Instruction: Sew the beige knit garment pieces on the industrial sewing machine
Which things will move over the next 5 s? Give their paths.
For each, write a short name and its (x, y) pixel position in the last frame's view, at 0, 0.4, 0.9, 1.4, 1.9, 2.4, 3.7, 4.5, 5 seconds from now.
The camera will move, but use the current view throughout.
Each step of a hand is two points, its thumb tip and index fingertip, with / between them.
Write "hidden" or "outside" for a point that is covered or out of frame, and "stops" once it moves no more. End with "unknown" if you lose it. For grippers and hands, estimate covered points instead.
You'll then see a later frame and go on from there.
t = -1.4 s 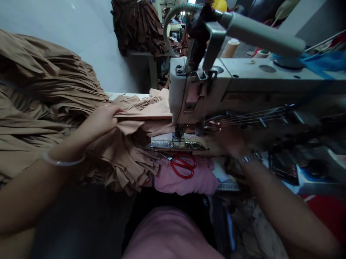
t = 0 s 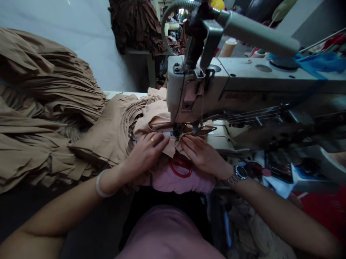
beige knit garment piece: (165, 129) (162, 116) (161, 124) (160, 124) (160, 124) (160, 122) (160, 118) (160, 114) hidden
beige knit garment piece: (105, 133) (105, 133) (105, 133) (105, 133) (105, 133) (105, 133) (105, 133) (116, 126) (133, 120)
left hand: (159, 145)/(169, 136) (160, 130)/(165, 125) (168, 152)/(176, 143) (170, 150)/(175, 140) (169, 151)/(175, 141) (170, 146)/(176, 137) (174, 145)/(176, 136) (140, 98)/(137, 99) unknown
right hand: (190, 152)/(180, 144) (198, 141)/(196, 139) (186, 151)/(180, 142) (180, 154)/(175, 142) (182, 153)/(176, 141) (179, 148)/(177, 136) (180, 138)/(176, 136) (194, 139)/(189, 133) unknown

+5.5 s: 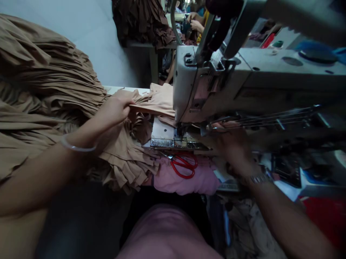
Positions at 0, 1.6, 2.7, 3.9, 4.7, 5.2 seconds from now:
beige knit garment piece: (157, 110) (166, 127) stops
left hand: (126, 108)/(134, 106) (107, 131)/(106, 132) (168, 150)/(177, 140) (174, 149)/(180, 139) (174, 147)/(180, 136) (174, 150)/(180, 144)
right hand: (212, 134)/(211, 129) (243, 159)/(245, 159) (194, 153)/(186, 147) (187, 148)/(182, 136) (182, 149)/(180, 137) (184, 151)/(180, 145)

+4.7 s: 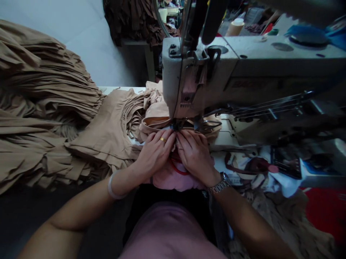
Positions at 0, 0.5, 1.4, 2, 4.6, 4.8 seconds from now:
beige knit garment piece: (104, 129) (104, 129) (104, 129) (104, 129) (163, 121) (162, 126)
left hand: (170, 144)/(176, 133) (170, 147)/(176, 141) (175, 143)/(176, 132) (165, 128)/(165, 124) unknown
right hand: (178, 146)/(176, 134) (180, 147)/(176, 142) (185, 139)/(176, 132) (185, 143)/(178, 135) (187, 155)/(182, 143) (198, 143)/(188, 135)

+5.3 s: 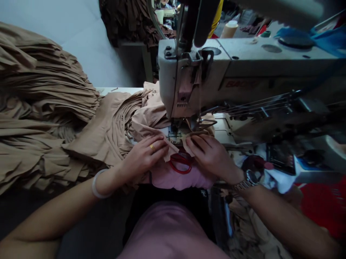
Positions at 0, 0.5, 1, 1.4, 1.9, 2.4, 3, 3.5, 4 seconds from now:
beige knit garment piece: (157, 124) (156, 123) (156, 122) (154, 119) stops
left hand: (164, 155)/(170, 148) (167, 150)/(173, 139) (164, 150)/(176, 140) (167, 149)/(175, 137) (168, 149)/(175, 138) (168, 148)/(175, 137) (167, 144)/(174, 133) (167, 146)/(175, 139) (170, 141)/(174, 134)
right hand: (193, 150)/(186, 140) (188, 151)/(181, 141) (185, 152)/(182, 140) (183, 150)/(179, 138) (180, 149)/(176, 137) (181, 149)/(175, 138) (179, 145)/(175, 135) (180, 146)/(174, 140) (178, 141)/(174, 134)

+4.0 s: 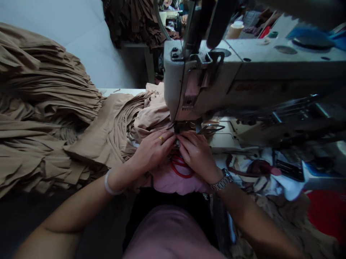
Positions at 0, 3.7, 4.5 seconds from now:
beige knit garment piece: (99, 133) (154, 126) (160, 112)
left hand: (173, 144)/(177, 137) (113, 110)/(113, 121) (154, 125)/(163, 118)
right hand: (181, 144)/(176, 137) (230, 142)/(218, 149) (200, 141)/(198, 134)

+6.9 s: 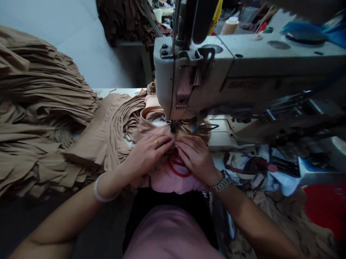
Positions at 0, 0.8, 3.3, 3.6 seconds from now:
beige knit garment piece: (96, 133) (96, 133) (150, 122) (149, 113)
left hand: (167, 150)/(174, 142) (166, 142)/(174, 134) (102, 129)/(103, 129) (86, 93)/(104, 96)
right hand: (181, 150)/(173, 144) (182, 142)/(174, 135) (244, 156)/(245, 154) (259, 142)/(240, 134)

